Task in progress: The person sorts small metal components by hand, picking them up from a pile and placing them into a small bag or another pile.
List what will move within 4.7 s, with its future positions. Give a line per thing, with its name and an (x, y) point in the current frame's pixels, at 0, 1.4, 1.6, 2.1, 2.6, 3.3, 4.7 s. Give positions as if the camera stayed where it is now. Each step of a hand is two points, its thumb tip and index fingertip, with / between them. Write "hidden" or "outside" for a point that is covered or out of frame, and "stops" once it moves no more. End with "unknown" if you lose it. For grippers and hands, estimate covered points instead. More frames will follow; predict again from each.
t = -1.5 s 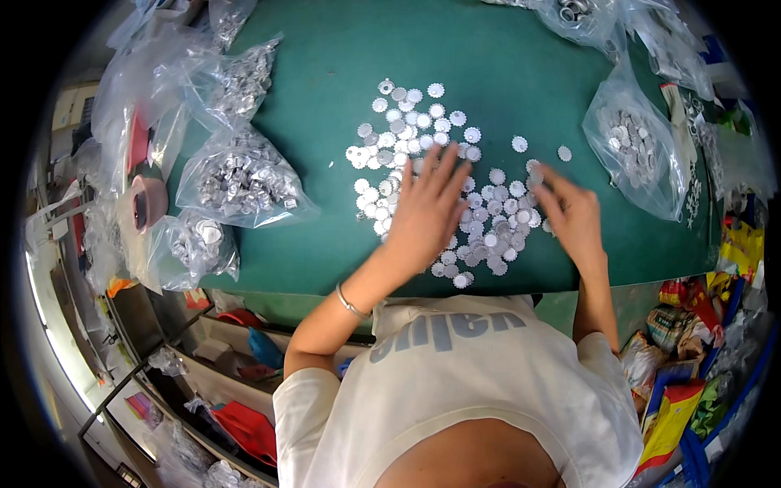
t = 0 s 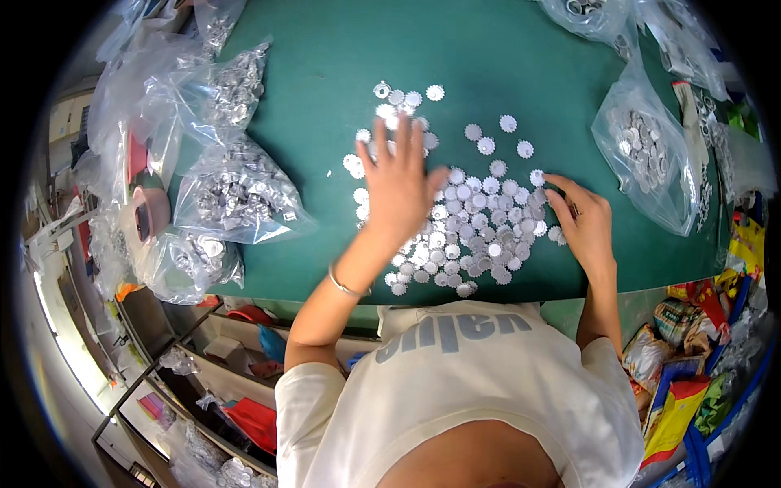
round metal pendant with hole: (382, 90) (382, 90) (382, 90) (382, 90) (382, 93) outside hidden
left hand: (439, 168)/(418, 122) (404, 126)/(395, 120) (388, 127)/(389, 123) (412, 143)/(403, 128) (391, 95)/(378, 79) (401, 175)/(395, 145) (452, 275)/(461, 258)
right hand: (550, 194)/(552, 180) (549, 150)/(542, 140) (551, 150)/(547, 140) (554, 148)/(550, 138) (555, 146)/(550, 138) outside (519, 266)/(526, 233)

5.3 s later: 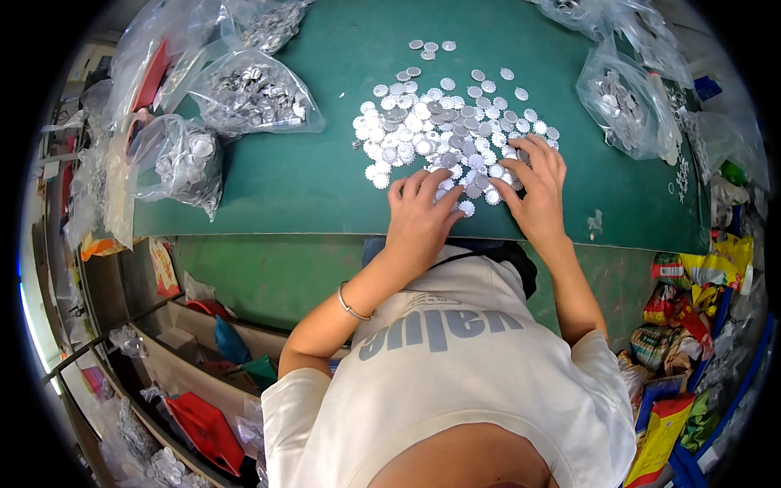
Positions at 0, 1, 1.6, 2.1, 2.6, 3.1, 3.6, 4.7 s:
pile of silver scalloped discs: (451, 134) (442, 139) (443, 137) (440, 135) (428, 132) (427, 129) (423, 131) (432, 117)
handful of silver discs: hidden hidden (464, 244) (456, 253) (450, 254) (460, 251) (457, 250) (448, 258)
left hand: (456, 213)/(461, 192) (459, 204)/(501, 216) (464, 209)/(503, 219) (446, 211)/(478, 219) (437, 216)/(468, 218) (447, 211)/(490, 229) (442, 208)/(489, 226) (438, 218)/(468, 225)
right hand: (500, 182)/(508, 163) (491, 241)/(487, 203) (475, 274)/(462, 252) (463, 237)/(455, 195) (443, 245)/(435, 220) (451, 170)/(452, 167) (454, 180)/(445, 144) (455, 280)/(439, 242)

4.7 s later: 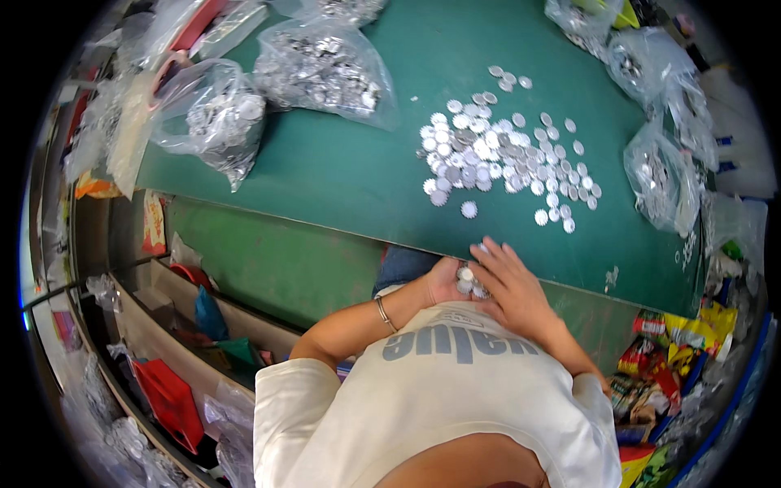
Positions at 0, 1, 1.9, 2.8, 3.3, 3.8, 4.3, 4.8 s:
handful of silver discs: (471, 282) (441, 280) (422, 278) (537, 208) (653, 158) (649, 170) hidden hidden
left hand: (470, 242)/(497, 254) (443, 252)/(457, 263) (413, 255)/(422, 257) (546, 182)/(550, 177) (661, 139)/(665, 146) (653, 144)/(655, 149) (683, 163)/(668, 161) (622, 138)/(622, 127)
right hand: (480, 306)/(475, 267) (488, 277)/(484, 271) (457, 262)/(436, 273) (679, 201)/(679, 188) (626, 210)/(633, 212) (676, 261)/(674, 263) (670, 260)/(675, 261) (646, 245)/(645, 245)

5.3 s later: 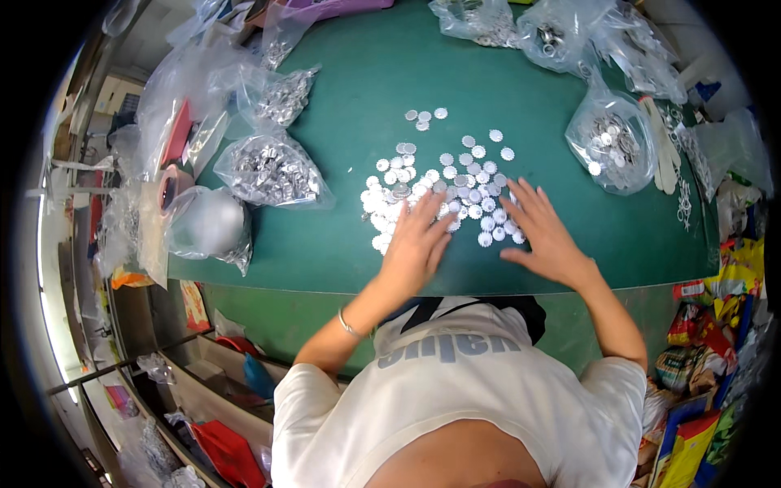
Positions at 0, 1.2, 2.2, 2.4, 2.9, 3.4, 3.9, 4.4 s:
pile of silver scalloped discs: (442, 195) (416, 200) (412, 191) stops
handful of silver discs: hidden (456, 302) (459, 301) (451, 303) (419, 307) stops
small openwork metal charm: hidden hidden hidden hidden hidden (374, 219) (420, 243) (451, 259)
left hand: (446, 237)/(453, 209) (450, 271)/(483, 279) (458, 274)/(479, 285) (452, 280)/(473, 287) (424, 285)/(436, 290) stops
right hand: (504, 253)/(505, 202) (446, 254)/(437, 223) (380, 216)/(374, 211) (382, 212)/(378, 211) (376, 218)/(373, 214) (377, 224)/(373, 214) (428, 251)/(420, 236) (454, 254)/(441, 245)

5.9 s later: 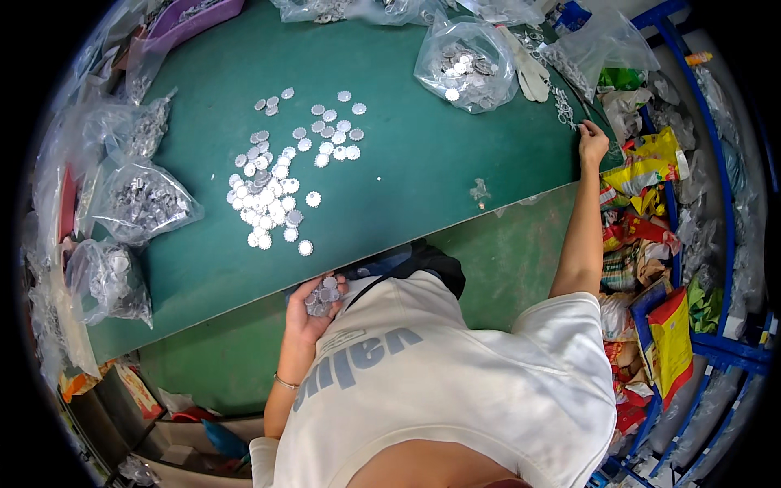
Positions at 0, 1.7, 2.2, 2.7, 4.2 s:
pile of silver scalloped discs: (271, 185) (271, 185) (271, 185) (269, 177) (236, 192)
handful of silver discs: (322, 296) (374, 182) (457, 71) hidden hidden
left hand: (317, 275)/(329, 271) (378, 146)/(389, 146) (445, 66)/(450, 63) (311, 244)/(298, 211) (325, 251)/(356, 236)
right hand: (584, 125)/(586, 121) (424, 159)/(421, 148) (463, 112)/(463, 97) (463, 94)/(465, 88) (356, 281)/(320, 255)

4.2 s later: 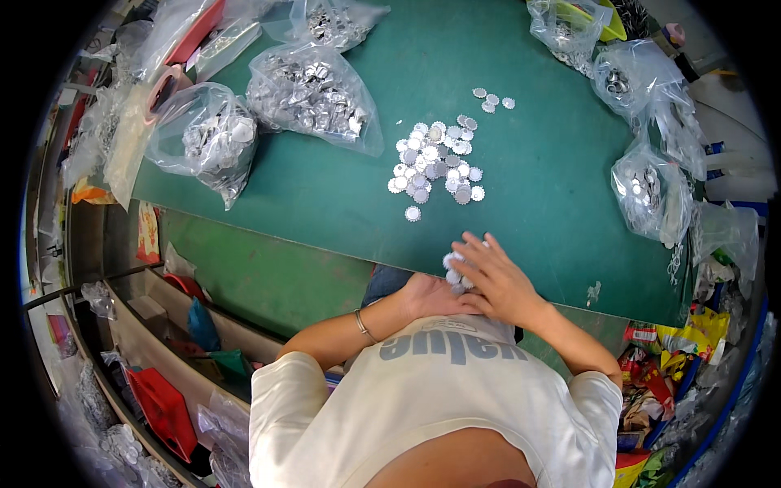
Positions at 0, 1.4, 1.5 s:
handful of silver discs: (458, 271) (391, 305) (399, 301)
left hand: (448, 252)/(483, 259) (414, 277)/(423, 286) (413, 274)/(424, 284)
right hand: (466, 298)/(456, 261) (532, 264)/(530, 253) (546, 255)/(546, 246)

